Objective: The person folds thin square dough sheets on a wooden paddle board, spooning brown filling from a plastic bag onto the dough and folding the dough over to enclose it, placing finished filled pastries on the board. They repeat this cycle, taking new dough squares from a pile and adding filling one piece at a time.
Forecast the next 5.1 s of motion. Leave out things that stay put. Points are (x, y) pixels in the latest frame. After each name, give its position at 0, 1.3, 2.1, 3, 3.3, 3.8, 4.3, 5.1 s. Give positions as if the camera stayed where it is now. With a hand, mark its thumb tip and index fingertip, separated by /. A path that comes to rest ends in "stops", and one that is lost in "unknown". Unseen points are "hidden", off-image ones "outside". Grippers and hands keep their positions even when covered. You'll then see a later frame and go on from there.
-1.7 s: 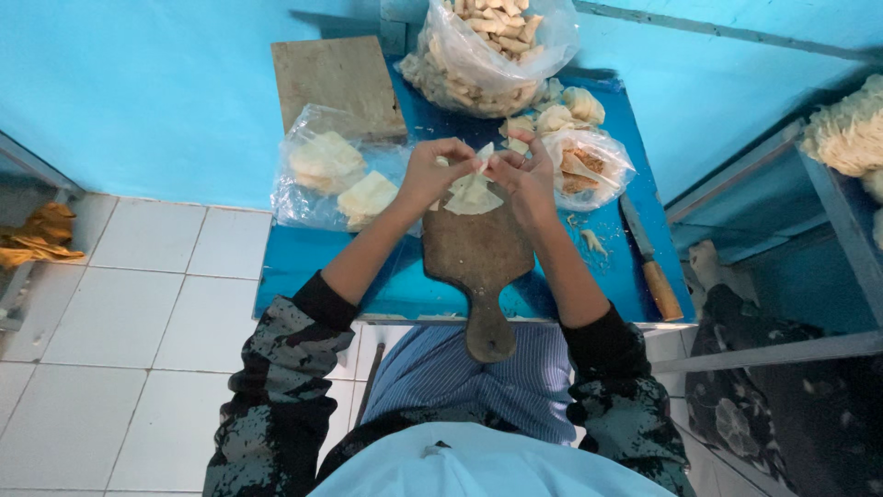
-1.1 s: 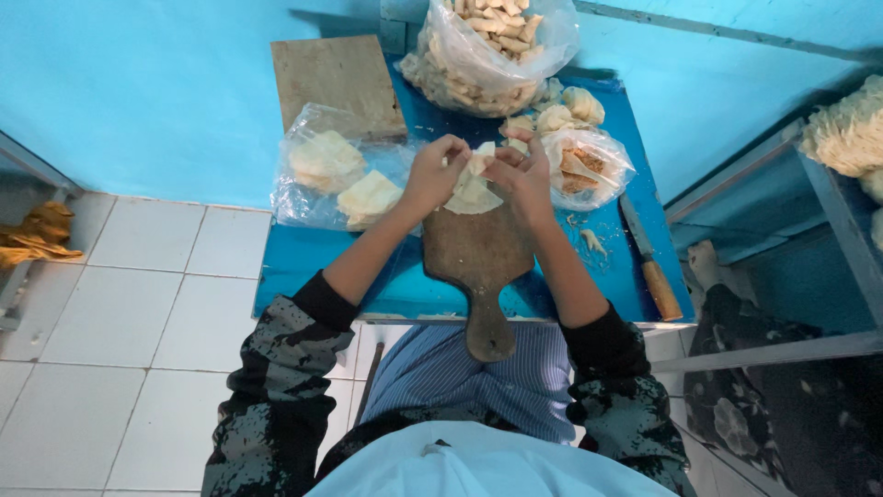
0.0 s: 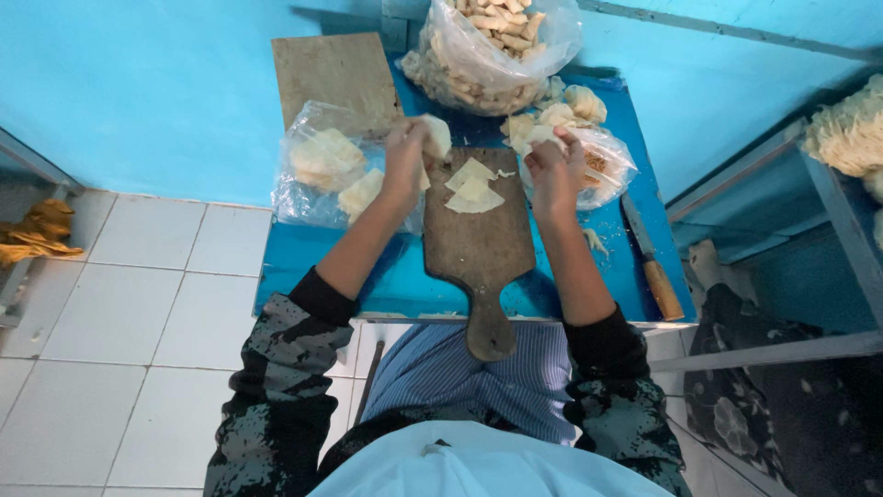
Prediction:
thin bunch of pale dough sheets: (433, 137) hidden hidden (476, 175) (476, 185) (429, 228) (429, 232) (485, 178)
thin pale dough sheet: (546, 138) (477, 205) (480, 207) (474, 217) stops
thin pale dough sheet: hidden hidden hidden hidden hidden (482, 210) (481, 233) (481, 233)
left hand: (425, 123)/(435, 123) (462, 222)/(452, 214) (459, 217)/(448, 217) (482, 180)/(473, 174) (476, 193)/(474, 187) (471, 211)/(468, 200) (475, 214)/(457, 188) (478, 168)/(478, 172)
right hand: (537, 141)/(557, 125) (495, 219)/(493, 187) (504, 215)/(503, 183) (493, 179)/(500, 146) (493, 182)/(495, 145) (501, 213)/(496, 181) (496, 218)/(500, 183) (499, 172)/(520, 136)

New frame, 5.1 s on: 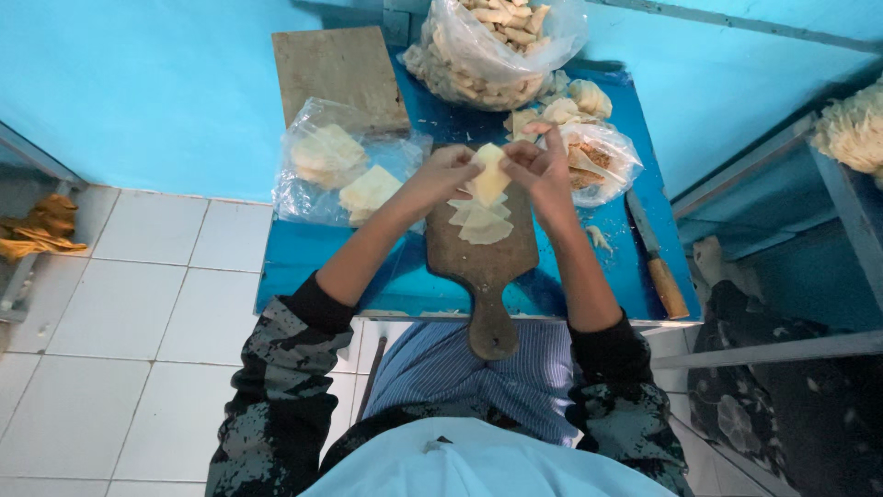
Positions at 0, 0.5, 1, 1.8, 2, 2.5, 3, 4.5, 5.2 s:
thin bunch of pale dough sheets: (488, 174) (479, 161) (506, 146) (515, 188) (521, 197) (521, 210) (530, 239) (487, 164) (486, 168)
thin pale dough sheet: hidden hidden (467, 145) (503, 147) (498, 165) (486, 188) (484, 232) (485, 250) (485, 250)
left hand: (481, 164)/(481, 168) (481, 163)/(476, 165) (445, 134)/(441, 142) (486, 158)/(499, 138) (478, 148)/(486, 141) (486, 174)/(490, 142) (470, 233)/(474, 204) (486, 172)/(479, 163) (491, 168)/(486, 160)
right hand: (502, 167)/(523, 132) (489, 174)/(508, 142) (529, 151)/(539, 132) (507, 162)/(537, 125) (512, 175)/(527, 128) (501, 201)/(500, 131) (503, 239)/(499, 200) (489, 181)/(520, 134) (500, 170)/(523, 132)

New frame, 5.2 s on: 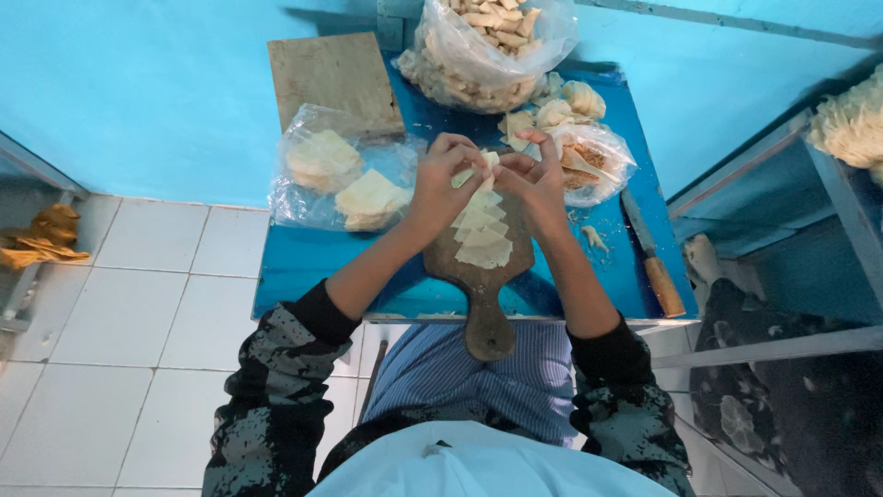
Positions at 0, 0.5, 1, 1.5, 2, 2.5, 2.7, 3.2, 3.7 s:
thin bunch of pale dough sheets: (483, 170) (482, 172) (486, 171) (475, 153) (457, 179) (486, 175) (490, 210) (481, 252) (485, 256)
left hand: (488, 170)/(483, 162) (469, 157)/(468, 158) (482, 173)/(479, 170) (435, 138)/(440, 139) (468, 146)/(481, 164) (475, 172)/(483, 174) (479, 217)/(479, 207) (472, 262)/(470, 227) (480, 243)/(483, 197)
right hand: (497, 172)/(520, 134) (497, 172)/(526, 134) (493, 174)/(519, 136) (518, 163)/(539, 138) (536, 156)/(561, 132) (512, 184)/(517, 142) (509, 211)/(519, 170) (495, 253)/(499, 214) (493, 274)/(518, 221)

